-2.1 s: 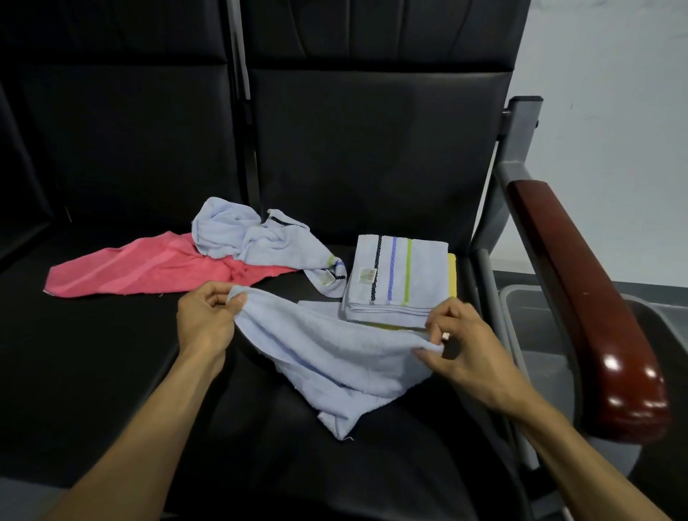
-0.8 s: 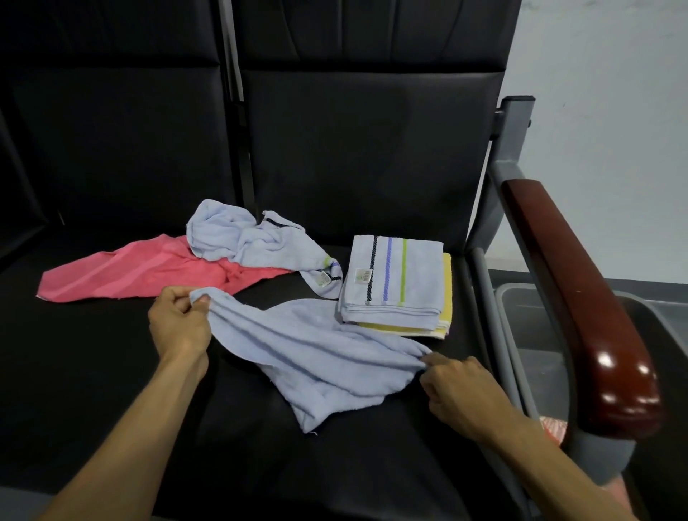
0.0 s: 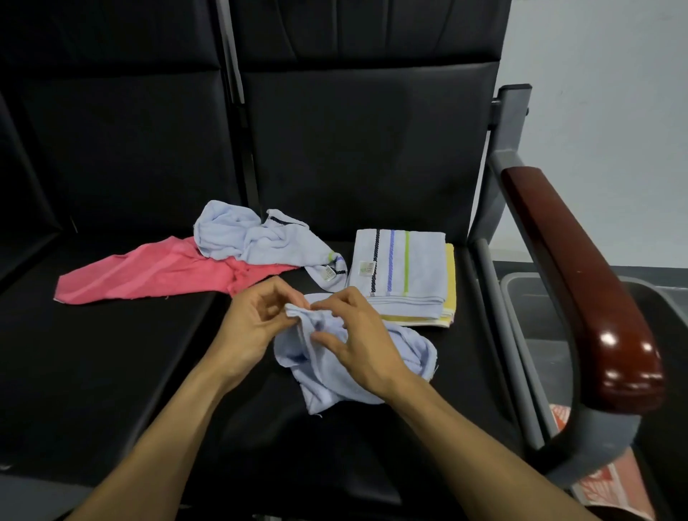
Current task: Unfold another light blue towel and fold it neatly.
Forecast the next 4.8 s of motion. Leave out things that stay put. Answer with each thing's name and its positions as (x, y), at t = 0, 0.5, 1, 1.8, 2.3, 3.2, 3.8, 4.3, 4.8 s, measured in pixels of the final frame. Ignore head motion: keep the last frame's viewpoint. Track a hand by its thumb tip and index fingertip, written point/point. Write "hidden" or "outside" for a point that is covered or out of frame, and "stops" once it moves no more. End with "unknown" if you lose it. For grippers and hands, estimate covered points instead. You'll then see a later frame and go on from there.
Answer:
plain light blue towel: (335, 363) (332, 358) (336, 340) (326, 330) (316, 325) (334, 341) (341, 354) (346, 359) (351, 368)
left hand: (304, 314)/(301, 308) (285, 303)/(288, 292) (265, 285)/(262, 273) (205, 289)/(204, 277) (172, 293)/(166, 283) (204, 295)/(205, 275) (229, 287)/(249, 286) (259, 288)/(277, 285) (331, 307)/(343, 297)
right hand: (318, 331)/(312, 318) (349, 328)/(341, 322) (404, 318)/(388, 307) (440, 316)/(427, 305) (436, 316)/(439, 305) (424, 297)/(440, 316) (395, 348)/(396, 352) (385, 371)/(397, 368) (378, 308)/(386, 313)

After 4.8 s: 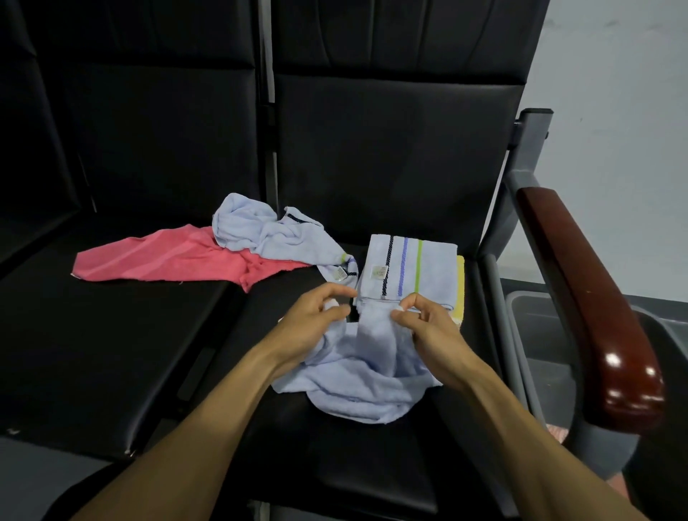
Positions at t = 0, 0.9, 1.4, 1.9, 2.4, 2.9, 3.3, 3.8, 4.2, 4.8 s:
plain light blue towel: (360, 365) (359, 372) (350, 350) (346, 347) (346, 343) (343, 346) (345, 336) (372, 287) (371, 264) (390, 334)
left hand: (346, 305)/(358, 296) (348, 313)/(349, 304) (289, 289)/(294, 283) (251, 285)/(256, 279) (245, 286)/(248, 279) (242, 285)/(244, 278) (232, 261)/(231, 252) (156, 120)/(183, 113) (180, 101)/(204, 98) (154, 174)/(178, 178)
right hand: (391, 310)/(398, 315) (354, 314)/(359, 313) (386, 322)/(424, 338) (449, 322)/(447, 318) (439, 294)/(441, 323) (442, 334)/(453, 330) (462, 304)/(469, 306) (598, 171)/(622, 187) (590, 119)/(593, 136) (677, 212)/(656, 226)

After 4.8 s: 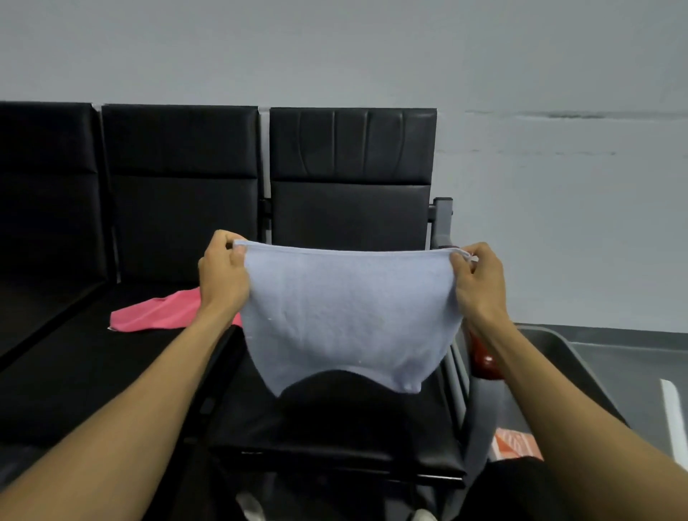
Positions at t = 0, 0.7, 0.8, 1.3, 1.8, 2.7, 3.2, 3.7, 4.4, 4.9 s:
plain light blue towel: (347, 314) (338, 388) (339, 389) (342, 398) (342, 406) (337, 413) (324, 405) (323, 393) (328, 286) (345, 346)
left hand: (234, 244)/(244, 246) (270, 309)/(271, 314) (274, 311)/(277, 318) (325, 336)/(325, 338) (341, 342)/(339, 343) (330, 354)/(330, 349) (304, 339)/(304, 338) (310, 324)/(308, 324) (289, 241)/(284, 246) (298, 250)/(297, 253)
right hand: (458, 249)/(456, 256) (406, 312)/(406, 318) (402, 316)/(403, 323) (354, 339)/(352, 345) (342, 344)/(341, 345) (354, 361)/(361, 362) (360, 346)/(366, 345) (367, 331)/(367, 326) (374, 239)/(378, 247) (399, 242)/(396, 249)

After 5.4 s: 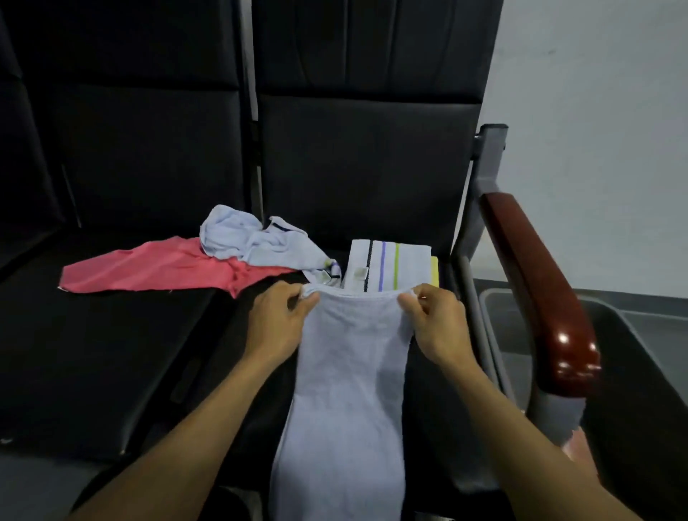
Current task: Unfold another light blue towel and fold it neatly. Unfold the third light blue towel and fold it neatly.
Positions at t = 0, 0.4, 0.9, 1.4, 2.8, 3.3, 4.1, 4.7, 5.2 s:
plain light blue towel: (346, 403) (345, 392) (341, 380) (340, 388) (347, 376) (386, 261) stops
light blue towel with colored stripes: (268, 244) (268, 244) (268, 244) (268, 244) (268, 244) (268, 244) (261, 239) (261, 233) (290, 248)
left hand: (314, 292)/(305, 314) (329, 294)/(326, 311) (319, 361)/(306, 339) (309, 388)/(320, 354) (319, 359)/(332, 346) (361, 260)/(360, 235) (279, 281)/(279, 273) (280, 299)/(272, 280) (311, 307)/(311, 296)
right hand: (404, 291)/(409, 312) (390, 298)/(391, 317) (375, 374)/(380, 345) (366, 409)/(365, 365) (382, 356)/(376, 344) (413, 243)/(413, 230) (312, 276)/(311, 270) (326, 222)/(320, 217) (373, 251)/(366, 244)

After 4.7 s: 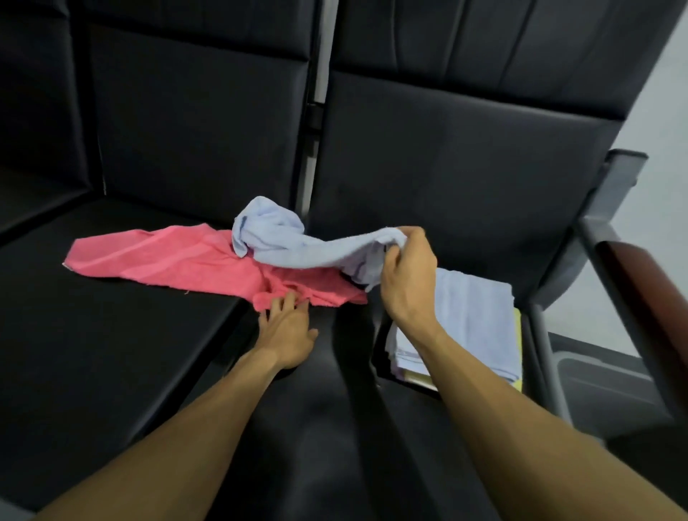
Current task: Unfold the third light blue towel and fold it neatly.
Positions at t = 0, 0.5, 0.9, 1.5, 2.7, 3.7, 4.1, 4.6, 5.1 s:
light blue towel with colored stripes: (314, 249) (365, 293) (412, 342) (392, 365) (388, 384) (410, 407) (407, 407) (430, 430) (397, 407)
left hand: (315, 327)/(308, 300) (358, 355)/(360, 338) (425, 371)/(426, 341) (423, 380)/(432, 372) (328, 313)/(351, 320) (414, 343)/(432, 355) (404, 340)/(423, 338) (438, 368)/(449, 403) (330, 311)/(334, 349)
right hand: (398, 248)/(390, 239) (473, 309)/(467, 299) (535, 381)/(540, 378) (490, 398)/(493, 407) (435, 420)/(458, 433) (438, 374)/(429, 355) (428, 393)/(430, 406) (444, 364)/(443, 386) (410, 436)/(454, 443)

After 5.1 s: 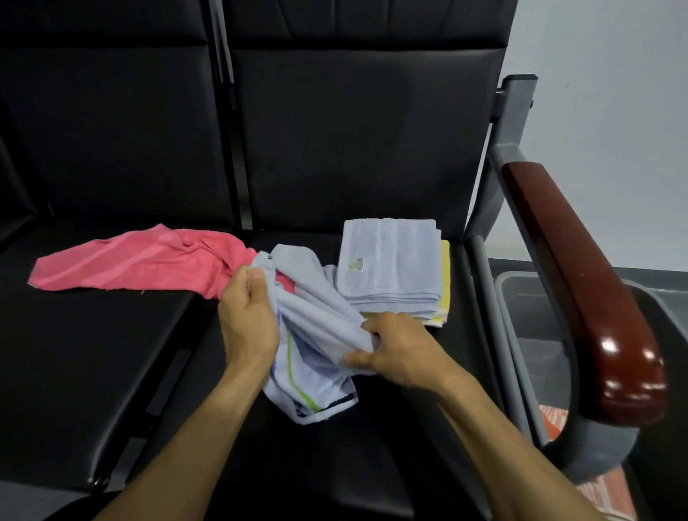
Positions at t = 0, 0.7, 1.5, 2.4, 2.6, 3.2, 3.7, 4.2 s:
light blue towel with colored stripes: (315, 333) (314, 339) (323, 365) (334, 372) (335, 374) (336, 375) (329, 352) (324, 362)
left hand: (253, 270)/(258, 300) (276, 264)/(279, 294) (309, 274)/(314, 300) (342, 300)/(342, 287) (337, 306)/(333, 318) (349, 328)/(349, 327) (305, 280)/(289, 280) (314, 292)/(307, 282)
right hand: (342, 358)/(376, 354) (345, 370)/(363, 352) (326, 322)/(328, 317) (355, 325)/(338, 320) (347, 323)/(354, 315) (347, 328)/(346, 329) (376, 289)/(378, 279) (364, 326)/(339, 309)

